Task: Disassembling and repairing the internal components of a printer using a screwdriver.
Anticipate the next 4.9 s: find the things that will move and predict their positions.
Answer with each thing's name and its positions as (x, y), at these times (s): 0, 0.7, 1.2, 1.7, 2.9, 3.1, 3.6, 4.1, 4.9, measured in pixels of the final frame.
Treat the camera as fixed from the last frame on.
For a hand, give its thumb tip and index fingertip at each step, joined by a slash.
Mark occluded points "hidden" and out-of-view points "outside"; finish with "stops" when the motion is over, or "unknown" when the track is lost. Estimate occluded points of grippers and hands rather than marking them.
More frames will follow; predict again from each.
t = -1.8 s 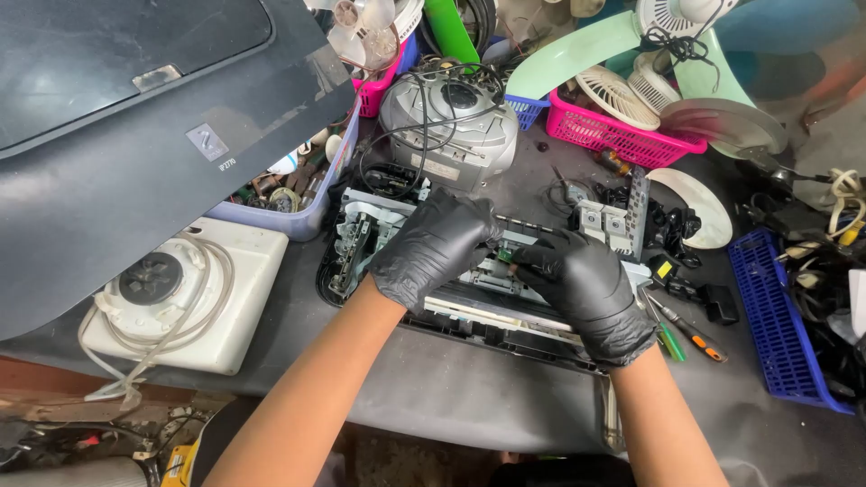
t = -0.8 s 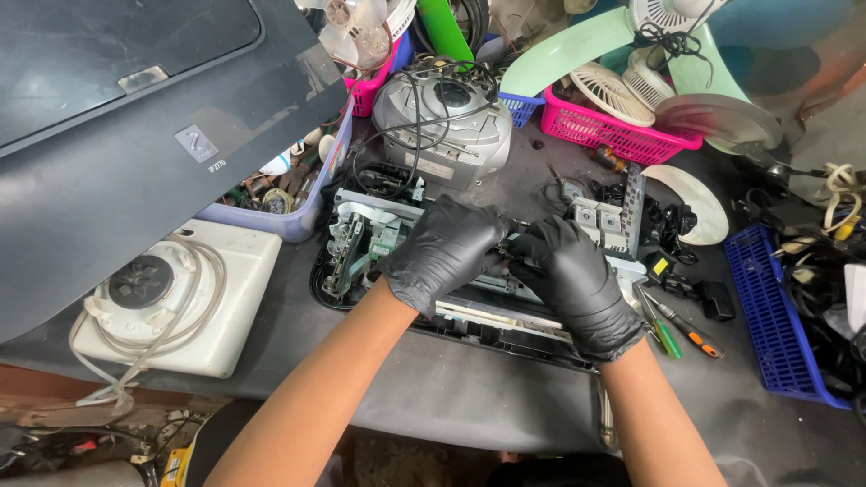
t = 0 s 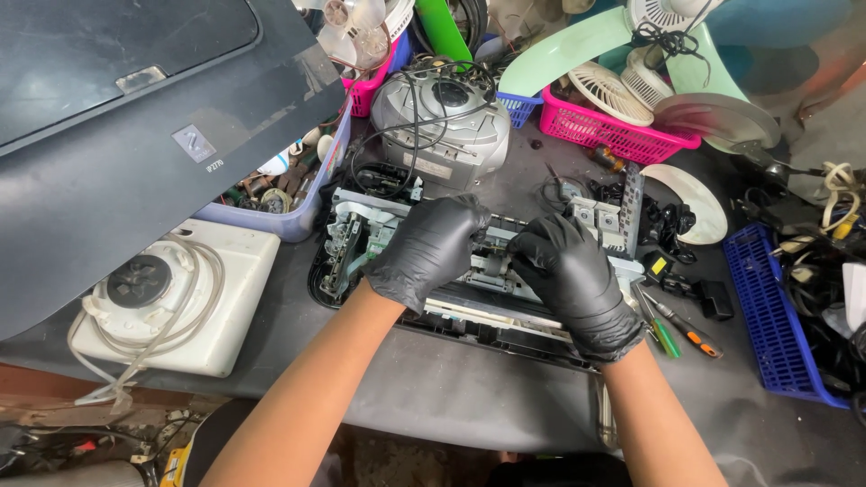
left hand: (473, 236)/(473, 231) (481, 245)/(473, 237) (482, 250)/(482, 237) (489, 249)/(477, 226) (486, 254)/(481, 241) (489, 252)/(475, 239) (490, 253)/(479, 237) (491, 254)/(481, 242) (488, 247)/(475, 246)

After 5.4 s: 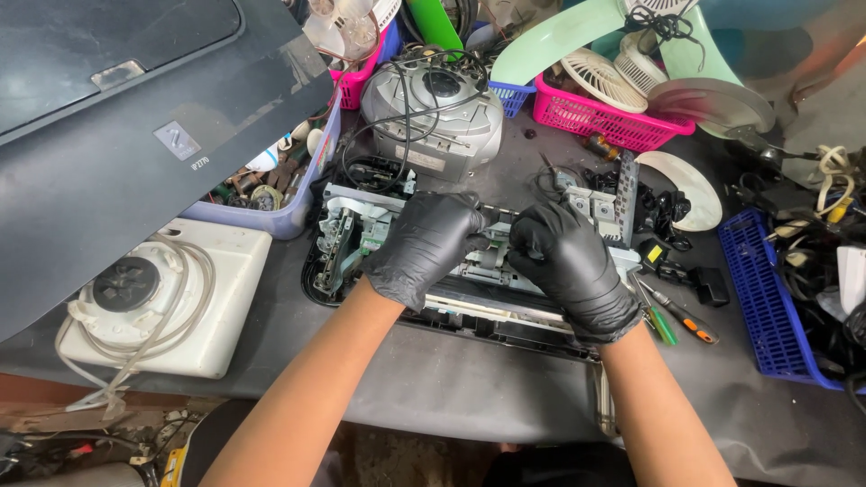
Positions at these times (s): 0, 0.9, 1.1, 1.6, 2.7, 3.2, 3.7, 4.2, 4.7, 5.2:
thin grey flexible plastic strip: (498, 229) (489, 226) (482, 224) (475, 221) (483, 225) (492, 228) stops
left hand: (479, 237)/(473, 238) (465, 241)/(468, 236) (456, 230)/(458, 242) (461, 224)/(475, 207) (473, 230)/(480, 226) (480, 236)/(472, 229) (484, 232)/(477, 226) (478, 232)/(474, 231) (479, 237)/(470, 239) (481, 235)/(467, 243)
right hand: (509, 250)/(521, 245) (504, 255)/(514, 246) (504, 255)/(514, 248) (501, 258)/(512, 249) (514, 233)/(510, 229) (507, 253)/(512, 229) (510, 245)/(508, 226) (505, 252)/(504, 229) (514, 233)/(508, 229) (516, 235)/(509, 227)

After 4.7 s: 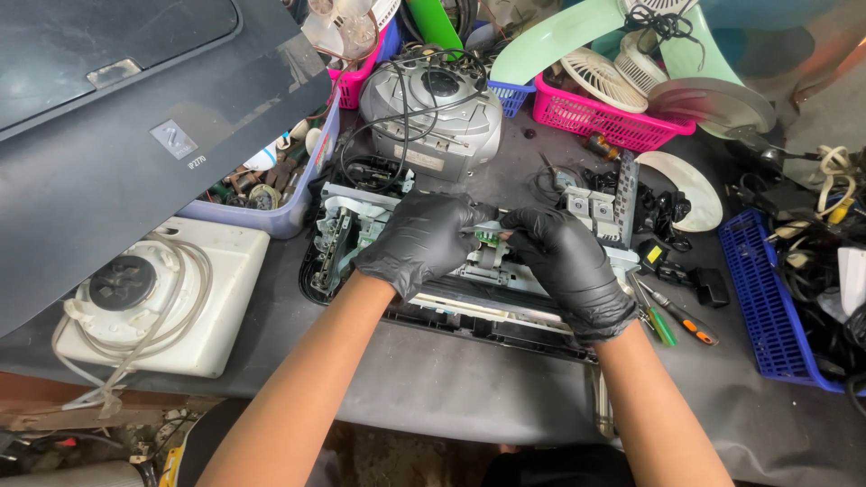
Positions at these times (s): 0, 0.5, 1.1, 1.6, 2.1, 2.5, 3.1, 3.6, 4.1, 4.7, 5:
left hand: (476, 236)/(468, 239) (479, 234)/(464, 243) (476, 235)/(461, 245) (476, 236)/(461, 243) (476, 240)/(466, 242) (478, 242)/(476, 237) (472, 237)/(469, 237) (476, 239)/(479, 228) (471, 240)/(477, 237) (479, 253)/(480, 232) (471, 248)/(475, 232)
right hand: (511, 233)/(506, 229) (513, 235)/(506, 227) (509, 243)/(503, 229) (506, 249)/(505, 228) (504, 250)/(503, 227) (510, 238)/(503, 225) (504, 250)/(502, 228) (500, 255)/(505, 218) (497, 256)/(503, 255) (493, 260)/(497, 224) (491, 264)/(502, 246)

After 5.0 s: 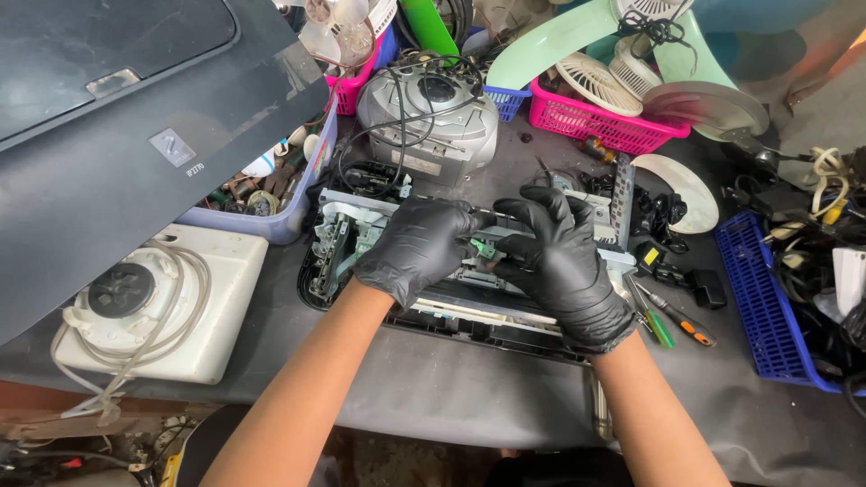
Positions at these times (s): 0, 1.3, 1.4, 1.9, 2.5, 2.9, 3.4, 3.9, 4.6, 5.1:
left hand: (469, 252)/(472, 236) (471, 248)/(470, 244) (467, 244)/(460, 252) (469, 236)/(460, 248) (467, 236)/(464, 244) (482, 237)/(480, 222) (469, 241)/(473, 220) (468, 239)/(463, 231) (473, 239)/(481, 218) (470, 236)/(471, 235)
right hand: (488, 268)/(500, 250) (486, 270)/(488, 252) (497, 274)/(498, 253) (492, 264)/(498, 250) (493, 256)/(497, 249) (490, 254)/(495, 248) (498, 255)/(495, 249) (500, 256)/(495, 247) (499, 247)/(489, 233) (493, 257)/(485, 243)

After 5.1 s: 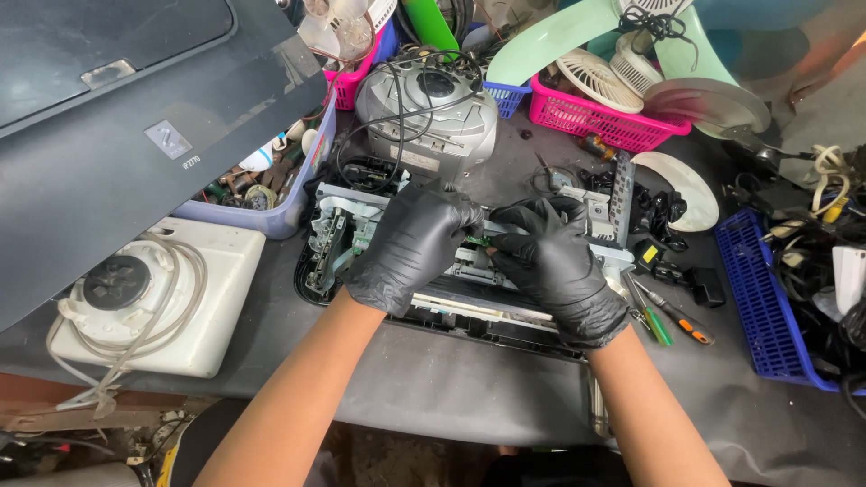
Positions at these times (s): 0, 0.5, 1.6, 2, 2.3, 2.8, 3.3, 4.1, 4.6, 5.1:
thin grey flexible plastic strip: (498, 227) (495, 228) (484, 225) (484, 223) (483, 226) (478, 227) (480, 226) (536, 244) (566, 254) (564, 255)
left hand: (468, 231)/(469, 230) (468, 229)/(477, 229) (478, 235)/(480, 218) (470, 235)/(469, 225) (469, 231)/(463, 231) (471, 236)/(464, 226) (476, 239)/(481, 219) (576, 298)/(602, 260) (647, 354)/(648, 306) (633, 352)/(629, 307)
right hand: (492, 252)/(483, 239) (500, 256)/(495, 242) (497, 255)/(487, 242) (503, 254)/(501, 247) (503, 247)/(503, 237) (494, 258)/(493, 218) (489, 255)/(489, 217) (601, 278)/(618, 217) (650, 327)/(654, 309) (666, 321)/(664, 300)

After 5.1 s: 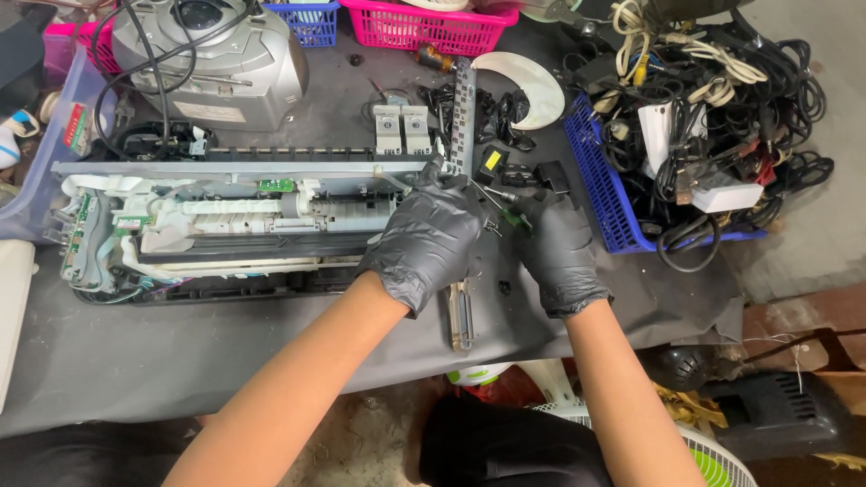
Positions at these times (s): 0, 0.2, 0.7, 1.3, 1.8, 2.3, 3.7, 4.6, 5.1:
left hand: (474, 264)/(465, 220) (474, 264)/(466, 211) (462, 270)/(460, 216) (476, 276)/(484, 188) (465, 274)/(477, 194) (467, 266)/(477, 193) (472, 273)/(480, 201) stops
right hand: (512, 225)/(508, 205) (495, 233)/(492, 216) (479, 228)/(482, 213) (483, 227)/(482, 210) (492, 216)/(491, 211) (484, 226)/(480, 215) (521, 197)/(532, 188) (479, 233)/(473, 215) (484, 229)/(477, 211)

